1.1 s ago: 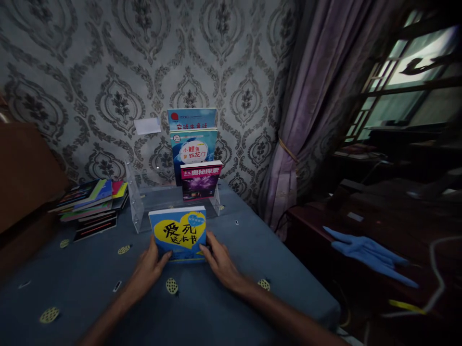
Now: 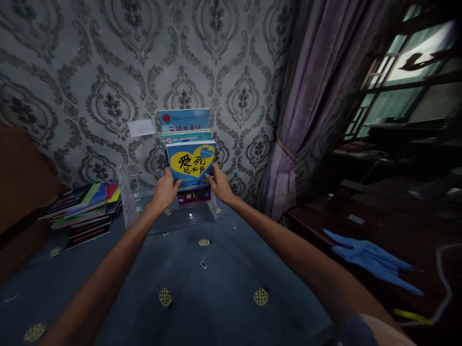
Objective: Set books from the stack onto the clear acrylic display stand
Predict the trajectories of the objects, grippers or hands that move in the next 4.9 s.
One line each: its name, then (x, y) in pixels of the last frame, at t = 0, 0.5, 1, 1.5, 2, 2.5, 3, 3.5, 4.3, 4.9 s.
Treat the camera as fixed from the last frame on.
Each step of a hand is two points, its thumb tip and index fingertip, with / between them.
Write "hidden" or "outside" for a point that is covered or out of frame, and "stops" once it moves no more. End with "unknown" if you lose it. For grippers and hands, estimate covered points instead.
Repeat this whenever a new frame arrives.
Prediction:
blue book with yellow heart: (192, 165) (193, 182) (194, 181) (195, 181) (195, 181) (197, 180) (196, 181) stops
left hand: (179, 179)/(173, 171) (182, 189)/(174, 186) (182, 188)/(176, 186) (182, 188)/(176, 184) (182, 188)/(177, 182) (181, 190)/(176, 185) (176, 188)/(172, 172) (179, 190)/(172, 172) (124, 256)/(128, 250) (91, 240)/(98, 234)
right hand: (206, 174)/(205, 170) (211, 185)/(208, 178) (210, 185)/(206, 181) (209, 182)/(207, 175) (209, 180)/(206, 174) (209, 186)/(207, 180) stops

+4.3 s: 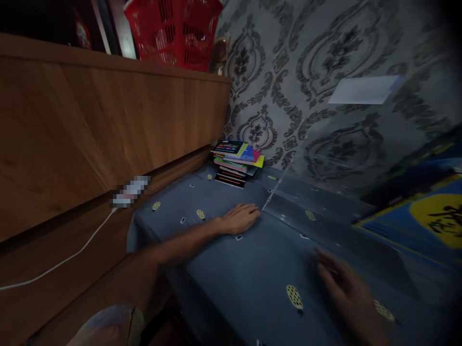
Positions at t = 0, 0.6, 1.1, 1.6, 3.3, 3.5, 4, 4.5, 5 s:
black book with colorful pictures: (228, 147) (228, 147) (231, 147) hidden (233, 220) (241, 240) (284, 283) stops
left hand: (257, 220)/(260, 218) (234, 187)/(238, 185) (225, 156)/(234, 148) unknown

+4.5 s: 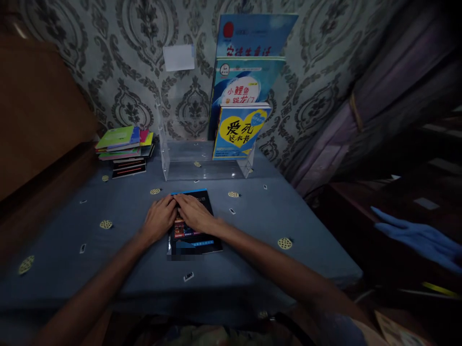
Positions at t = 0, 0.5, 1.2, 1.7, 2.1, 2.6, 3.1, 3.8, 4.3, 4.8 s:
left hand: (175, 207)/(179, 203) (176, 207)/(181, 201) (176, 207)/(181, 200) (180, 208)/(183, 197) (183, 209)/(187, 195) (183, 210)/(187, 195) (188, 209)/(191, 193) (202, 210)/(204, 192) (207, 208)/(210, 191) (206, 206)/(212, 194)
right hand: (179, 209)/(172, 197) (201, 200)/(195, 190) (203, 200)/(196, 193) (202, 200)/(196, 194) (202, 201)/(195, 194) (202, 201)/(196, 194) (201, 201)/(196, 194) (203, 200)/(199, 192) (213, 190)/(210, 176) (213, 189)/(210, 176)

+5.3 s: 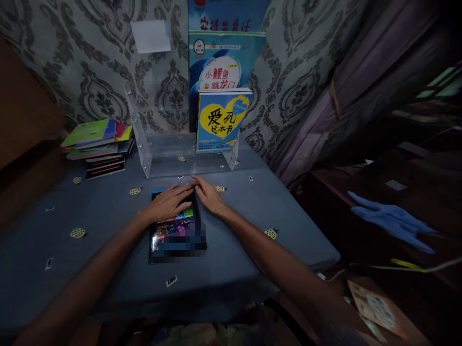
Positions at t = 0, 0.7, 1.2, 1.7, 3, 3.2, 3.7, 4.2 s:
left hand: (191, 204)/(196, 190) (190, 204)/(196, 193) (191, 205)/(196, 194) (190, 207)/(196, 196) (190, 212)/(198, 200) (189, 209)/(197, 198) (191, 213)/(197, 200) (193, 212)/(197, 200)

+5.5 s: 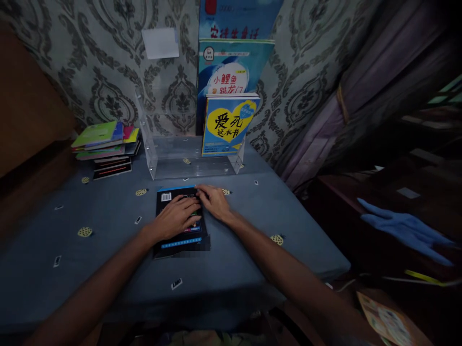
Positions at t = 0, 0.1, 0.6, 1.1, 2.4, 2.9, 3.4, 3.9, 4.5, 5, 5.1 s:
left hand: (200, 218)/(203, 210) (201, 218)/(203, 210) (201, 219)/(204, 209) (203, 215)/(201, 209) (202, 218)/(202, 212) (202, 223)/(203, 219) (203, 253)/(210, 243) (190, 242)/(199, 231) (148, 202)/(164, 198) stops
right hand: (199, 193)/(192, 188) (200, 193)/(191, 188) (200, 193)/(191, 189) (199, 193)/(191, 189) (201, 199)/(193, 195) (203, 199)/(193, 195) (202, 198)/(193, 194) (201, 217)/(193, 207) (163, 199)/(159, 194) (158, 221)/(156, 207) (158, 225)/(154, 211)

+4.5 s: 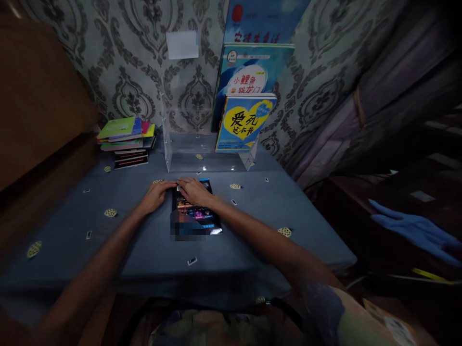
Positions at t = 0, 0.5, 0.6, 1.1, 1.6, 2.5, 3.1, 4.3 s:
left hand: (166, 190)/(180, 187) (166, 190)/(179, 187) (166, 189)/(179, 187) (166, 189)/(179, 188) (167, 189)/(178, 188) (181, 192)/(184, 184) (209, 188)/(211, 180) (214, 226)/(224, 214)
right hand: (180, 188)/(175, 184) (175, 206)/(172, 195) (175, 210)/(171, 198) (179, 238)/(168, 229) (189, 264)/(178, 240) (213, 259)/(204, 232) (213, 260)/(206, 232) (214, 256)/(208, 234)

